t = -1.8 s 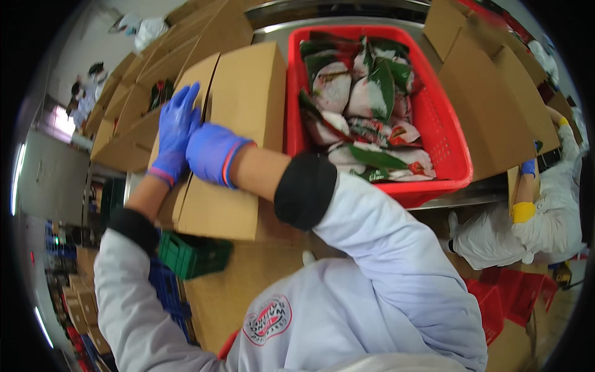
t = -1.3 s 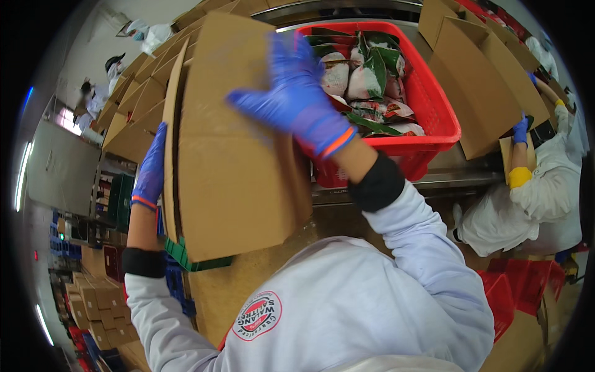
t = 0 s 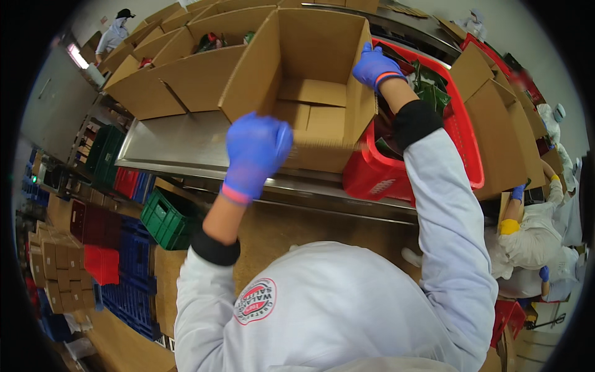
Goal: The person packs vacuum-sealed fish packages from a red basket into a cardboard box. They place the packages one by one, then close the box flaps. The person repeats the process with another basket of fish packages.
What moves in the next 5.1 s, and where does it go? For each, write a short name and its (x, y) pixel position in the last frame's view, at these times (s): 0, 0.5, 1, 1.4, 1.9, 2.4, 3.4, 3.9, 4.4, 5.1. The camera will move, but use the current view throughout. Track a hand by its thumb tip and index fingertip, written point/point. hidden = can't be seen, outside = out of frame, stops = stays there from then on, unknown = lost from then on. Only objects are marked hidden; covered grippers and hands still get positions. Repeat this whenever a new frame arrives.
green and red sealed fish package: (400, 108) (400, 108) (388, 112) (436, 50) (336, 92) (333, 125) (326, 127) (327, 125) (329, 123) (332, 125)
green and red sealed fish package: (418, 107) (418, 107) (418, 107) (418, 107) (418, 107) (418, 107) (409, 117) (439, 77) (399, 56) (323, 30)
left hand: (286, 134)/(276, 137) (326, 161)/(308, 141) (317, 152)/(299, 139) (311, 135)/(307, 118) (297, 89)/(299, 86) (304, 130)/(313, 124) (303, 127)/(303, 126) (305, 126)/(305, 122) (311, 126)/(311, 125) (313, 126)/(314, 126)
right hand: (361, 64)/(370, 45) (363, 59)/(375, 43) (386, 116)/(395, 117) (465, 54)/(455, 42) (329, 85)/(335, 80) (429, 101)/(437, 108) (412, 126)/(419, 126) (443, 39)/(439, 33) unknown

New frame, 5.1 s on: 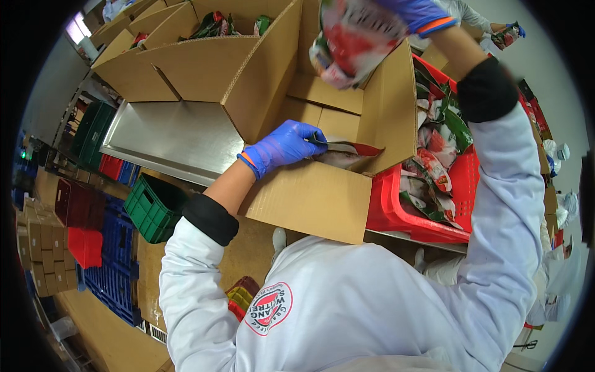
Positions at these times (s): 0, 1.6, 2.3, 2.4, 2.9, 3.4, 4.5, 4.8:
green and red sealed fish package: (344, 154) (339, 148) (330, 150) stops
green and red sealed fish package: (358, 39) (346, 109) (347, 123) stops
green and red sealed fish package: hidden hidden (356, 90) (361, 90) (357, 95) (363, 94) stops
green and red sealed fish package: (433, 170) (433, 170) (433, 170) (433, 170) (433, 170) (417, 161) (408, 158) (410, 138)
left hand: (321, 150)/(320, 148) (327, 136)/(327, 127) (323, 77)/(337, 89) (322, 77)/(337, 90) (325, 82)/(334, 99) (334, 85)/(339, 94) (333, 95)/(340, 97) (323, 98)/(325, 83)

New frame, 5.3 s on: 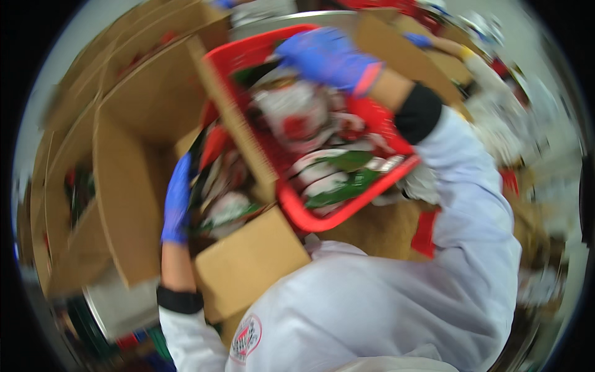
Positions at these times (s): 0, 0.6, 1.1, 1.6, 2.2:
green and red sealed fish package: (290, 107) (156, 60) (188, 112) (186, 109) hidden
left hand: (189, 166)/(194, 152) (180, 159)/(195, 155) (163, 159)/(181, 155) (146, 240)/(151, 212) outside
right hand: (285, 67)/(282, 58) outside (200, 83)/(196, 79) (154, 88)/(149, 96) (167, 350)/(148, 344)

